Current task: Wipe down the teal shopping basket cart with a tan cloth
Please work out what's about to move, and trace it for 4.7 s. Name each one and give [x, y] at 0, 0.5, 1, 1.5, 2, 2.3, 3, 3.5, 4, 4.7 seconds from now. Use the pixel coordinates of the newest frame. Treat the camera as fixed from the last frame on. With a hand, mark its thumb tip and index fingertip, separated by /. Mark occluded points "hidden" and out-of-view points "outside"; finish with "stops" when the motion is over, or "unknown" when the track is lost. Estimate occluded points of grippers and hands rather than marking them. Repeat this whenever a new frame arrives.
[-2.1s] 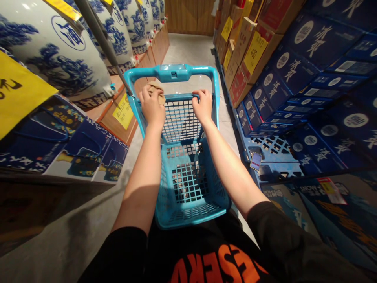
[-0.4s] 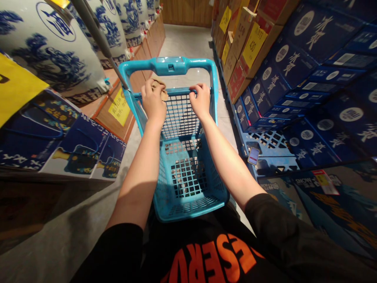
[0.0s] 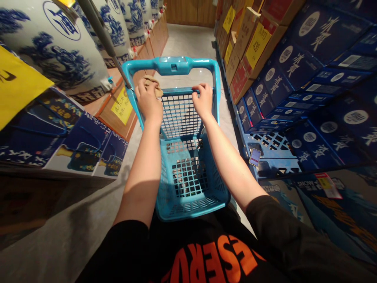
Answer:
tan cloth: [152, 86] [150, 86] [149, 86] [162, 88] [164, 90] [167, 89] [159, 89] [165, 89] [168, 89] [145, 76]
left hand: [166, 91]/[163, 87] [164, 90]/[160, 88] [161, 95]/[161, 85] [168, 95]/[169, 88] [166, 97]/[173, 90] [168, 95]/[172, 89] [161, 92]/[164, 84] [166, 93]/[169, 85] [169, 97]/[174, 87] [147, 82]/[150, 74]

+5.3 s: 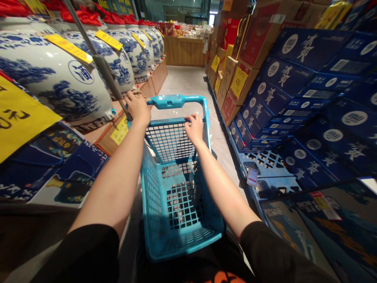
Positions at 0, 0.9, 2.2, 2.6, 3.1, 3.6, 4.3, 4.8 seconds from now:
tan cloth: [135, 97] [149, 96] [139, 93] [142, 97] [140, 94] [136, 95] [136, 96] [143, 94]
left hand: [150, 94]/[146, 97] [153, 103]/[156, 96] [143, 98]/[144, 93] [153, 99]/[149, 103] [150, 93]/[146, 94] [146, 97]/[144, 94] [151, 100]/[147, 98] [152, 97]/[155, 96]
right hand: [188, 122]/[183, 120] [180, 113]/[177, 108] [181, 111]/[177, 96] [180, 113]/[177, 95] [180, 113]/[177, 95] [181, 115]/[178, 97] stops

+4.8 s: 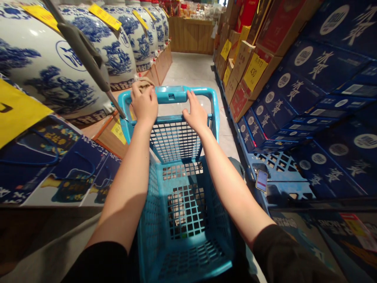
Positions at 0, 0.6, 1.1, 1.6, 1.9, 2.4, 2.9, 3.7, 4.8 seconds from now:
tan cloth: [144, 85] [165, 89] [170, 91] [158, 89] [177, 94] [153, 84] [166, 89] [159, 85] [169, 87]
left hand: [156, 89]/[159, 88] [171, 96]/[172, 94] [171, 98]/[175, 83] [162, 96]/[166, 83] [176, 101]/[184, 92] [150, 92]/[153, 82] [162, 93]/[162, 81] [162, 97]/[167, 86] [159, 105]/[161, 89]
right hand: [186, 111]/[186, 92] [186, 111]/[185, 92] [185, 111]/[186, 93] [185, 110]/[185, 93] [186, 110]/[187, 93] [186, 108]/[182, 91] [171, 109]/[170, 92] [181, 101]/[177, 88] [171, 95]/[165, 90]

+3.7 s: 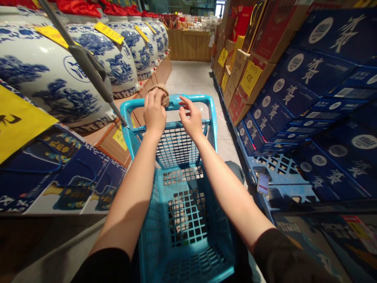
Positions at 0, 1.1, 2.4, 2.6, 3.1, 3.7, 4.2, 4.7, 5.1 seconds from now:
tan cloth: [160, 94] [169, 95] [194, 93] [193, 94] [179, 93] [173, 91] [154, 91] [160, 91] [171, 91]
left hand: [162, 105]/[166, 95] [160, 112]/[161, 98] [169, 109]/[163, 99] [170, 109]/[165, 101] [170, 110]/[165, 98] [181, 113]/[179, 90] [157, 108]/[156, 89] [158, 103]/[163, 90] [172, 106]/[173, 91]
right hand: [180, 108]/[176, 96] [171, 102]/[165, 98] [191, 103]/[186, 93] [191, 103]/[185, 93] [184, 106]/[172, 96] [175, 103]/[174, 85] [168, 102]/[169, 93] [169, 104]/[171, 91] [177, 106]/[171, 89]

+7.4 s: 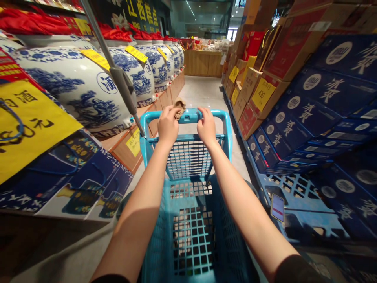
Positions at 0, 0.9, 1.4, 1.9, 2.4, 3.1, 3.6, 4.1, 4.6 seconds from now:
tan cloth: [178, 110] [177, 110] [188, 112] [187, 112] [187, 114] [183, 115] [202, 110] [213, 109] [215, 110]
left hand: [173, 121]/[183, 111] [171, 122]/[181, 114] [178, 123]/[189, 120] [181, 122]/[190, 115] [182, 123]/[183, 111] [181, 119]/[183, 113] stops
right hand: [201, 122]/[194, 109] [197, 122]/[192, 110] [196, 122]/[192, 110] [194, 121]/[190, 109] [185, 122]/[184, 107] [184, 114]/[182, 113] [205, 112]/[199, 111] [212, 112]/[206, 112] [214, 113]/[208, 112]

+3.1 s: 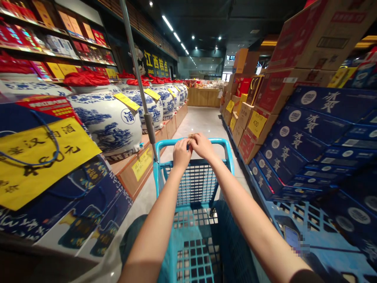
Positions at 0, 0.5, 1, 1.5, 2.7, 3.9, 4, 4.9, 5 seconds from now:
tan cloth: [191, 141] [207, 137] [216, 136] [219, 137] [207, 138] [205, 140] [198, 141] [199, 141] [193, 142]
right hand: [192, 141]/[190, 140] [210, 139]/[205, 138] [216, 139]/[211, 139] [217, 140]/[212, 139] [206, 143]/[200, 139] [205, 149]/[198, 139] [200, 150]/[192, 142] [201, 150]/[193, 141] [198, 150]/[190, 142]

